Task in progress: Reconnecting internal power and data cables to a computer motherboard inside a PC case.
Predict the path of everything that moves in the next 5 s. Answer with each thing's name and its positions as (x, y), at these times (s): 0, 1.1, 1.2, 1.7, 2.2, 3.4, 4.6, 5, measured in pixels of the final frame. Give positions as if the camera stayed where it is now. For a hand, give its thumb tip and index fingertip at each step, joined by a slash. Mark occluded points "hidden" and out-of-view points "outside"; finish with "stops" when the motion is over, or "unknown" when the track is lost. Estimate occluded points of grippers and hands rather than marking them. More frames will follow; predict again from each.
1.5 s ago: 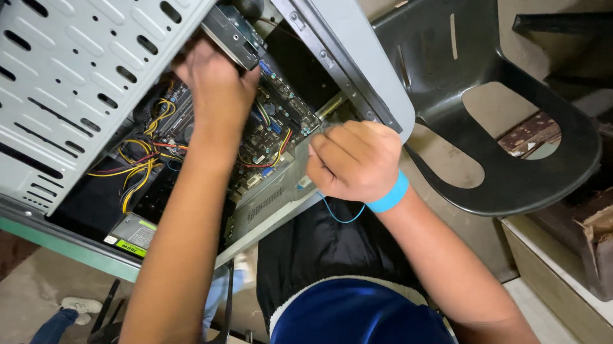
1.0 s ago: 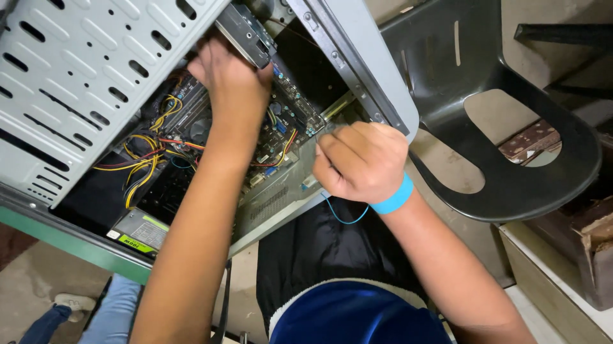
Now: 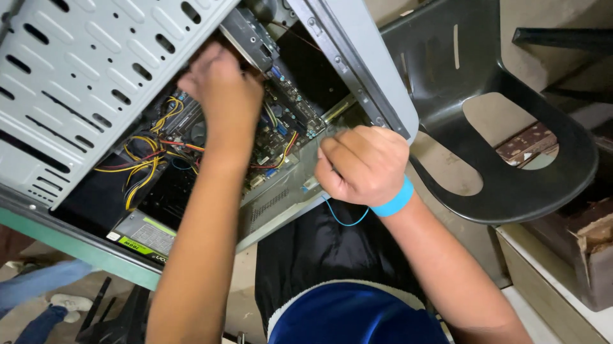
power cable with black connector: hidden (232, 71) (231, 70) (226, 52) hidden hidden hidden (255, 81)
left hand: (243, 80)/(242, 65) (238, 68)/(235, 67) (242, 64)/(234, 69) (249, 53)/(236, 44) (249, 58)/(222, 42) (270, 67)/(225, 54) (248, 91)/(238, 74) (260, 92)/(245, 73)
right hand: (324, 144)/(324, 146) (321, 146)/(322, 149) (322, 147)/(322, 148) (325, 146)/(325, 146) (327, 149)/(327, 147) (326, 147)/(326, 146) (324, 152)/(327, 153) (318, 156)/(323, 157)

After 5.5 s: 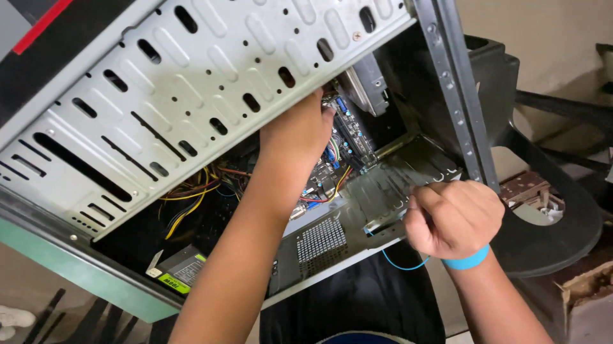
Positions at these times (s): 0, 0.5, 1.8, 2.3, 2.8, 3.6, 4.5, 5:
power cable with black connector: (328, 103) hidden (326, 108) (309, 105) (308, 101) hidden hidden (298, 96)
left hand: (333, 111)/(315, 99) (341, 97)/(326, 92) (333, 114)/(313, 107) (319, 104)/(311, 87) (325, 102)/(315, 87) (334, 104)/(330, 84) (337, 108)/(321, 90) (318, 91)/(309, 90)
right hand: (412, 194)/(413, 196) (420, 197)/(416, 199) (419, 200)/(414, 203) (420, 199)/(414, 201) (420, 199)/(414, 201) (424, 200)/(423, 199) (436, 205)/(428, 213) (433, 203)/(425, 209)

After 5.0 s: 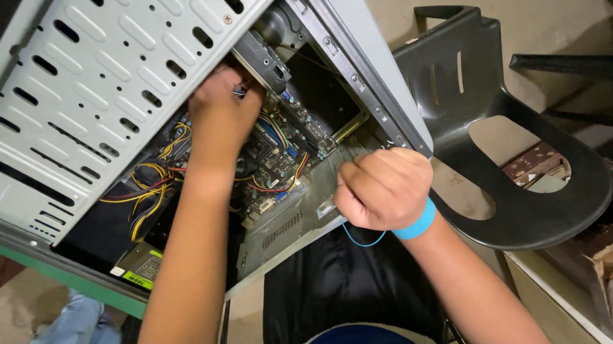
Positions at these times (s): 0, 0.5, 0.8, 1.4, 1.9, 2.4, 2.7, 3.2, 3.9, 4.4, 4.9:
power cable with black connector: (239, 92) (233, 84) (241, 82) (235, 79) hidden hidden hidden hidden hidden hidden hidden
left hand: (258, 84)/(249, 85) (241, 76)/(235, 74) (257, 77)/(248, 84) (256, 69)/(248, 77) (258, 80)/(247, 78) (261, 87)/(242, 79) (255, 109)/(235, 99) (253, 119)/(227, 105) (273, 74)/(230, 44) (264, 80)/(252, 68) (252, 89)/(256, 73)
right hand: (343, 167)/(343, 176) (342, 165)/(343, 170) (343, 168)/(344, 170) (342, 167)/(342, 168) (345, 165)/(344, 172) (345, 165)/(346, 172) (347, 166)/(345, 173) (327, 170)/(318, 130) (309, 125)/(300, 84) (318, 125)/(281, 88) (318, 125)/(283, 91)

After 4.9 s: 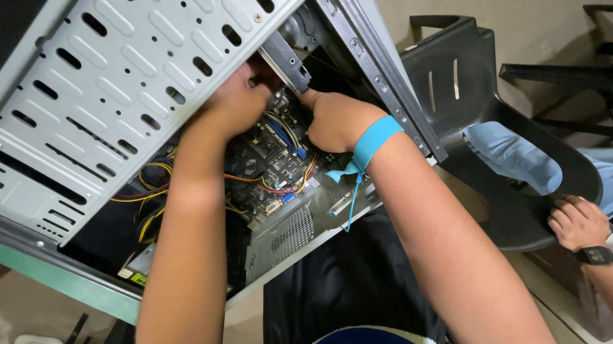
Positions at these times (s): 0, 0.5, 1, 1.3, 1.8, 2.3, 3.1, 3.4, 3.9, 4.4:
power cable with black connector: hidden hidden hidden hidden hidden hidden hidden (239, 112) (241, 118) (266, 107)
left hand: (258, 91)/(261, 76) (260, 92)/(268, 78) (262, 94)/(266, 83) (273, 92)/(261, 76) (267, 95)/(273, 80) (286, 102)/(254, 91) (290, 98)/(264, 89) (233, 164)/(231, 152) (248, 139)/(245, 128) (262, 127)/(263, 125)
right hand: (326, 129)/(290, 95) (330, 126)/(309, 98) (331, 130)/(299, 108) (322, 132)/(302, 99) (325, 135)/(306, 100) (338, 150)/(334, 116) (313, 190)/(320, 177) (316, 193)/(324, 186) (319, 197)/(328, 193) (326, 193)/(334, 187)

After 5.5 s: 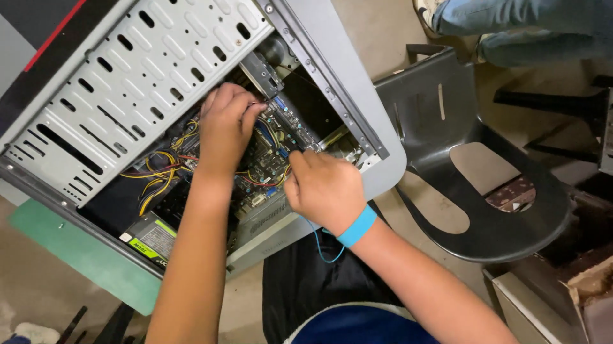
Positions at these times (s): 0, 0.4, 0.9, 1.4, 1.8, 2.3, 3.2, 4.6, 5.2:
left hand: (266, 106)/(257, 105) (271, 100)/(256, 105) (268, 107)/(260, 96) (271, 106)/(262, 94) (274, 106)/(262, 93) (276, 108)/(258, 100) (279, 105)/(262, 103) (282, 105)/(260, 102) (279, 104)/(264, 98)
right hand: (296, 168)/(300, 168) (300, 142)/(300, 109) (291, 138)/(285, 104) (289, 134)/(282, 104) (295, 131)/(283, 105) (300, 127)/(286, 100) (294, 124)/(285, 101) (298, 124)/(293, 103) (296, 124)/(291, 103)

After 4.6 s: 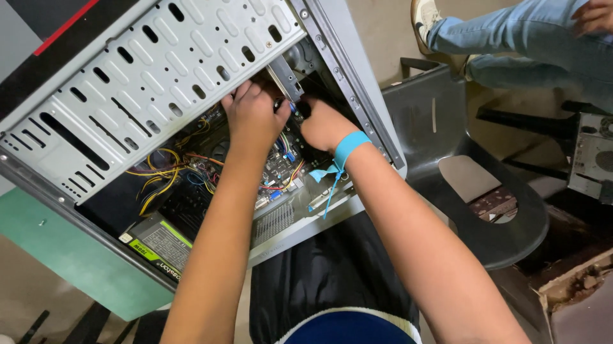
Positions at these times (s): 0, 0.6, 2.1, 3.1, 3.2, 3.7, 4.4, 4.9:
power cable with black connector: hidden hidden (251, 118) (251, 118) (259, 122) (276, 147) (288, 157) (314, 168)
left hand: (292, 102)/(271, 98) (291, 100)/(276, 93) (318, 120)/(316, 127) (278, 146)/(286, 140) (267, 149)/(276, 143) (266, 155)/(269, 150) (282, 171)/(284, 158) (319, 164)/(313, 156)
right hand: (310, 122)/(304, 101) (307, 121)/(301, 101) (306, 205)/(313, 201) (310, 201)/(316, 196) (311, 198)/(317, 195) (299, 159)/(290, 148) (306, 168)/(302, 153) (398, 156)/(415, 136)

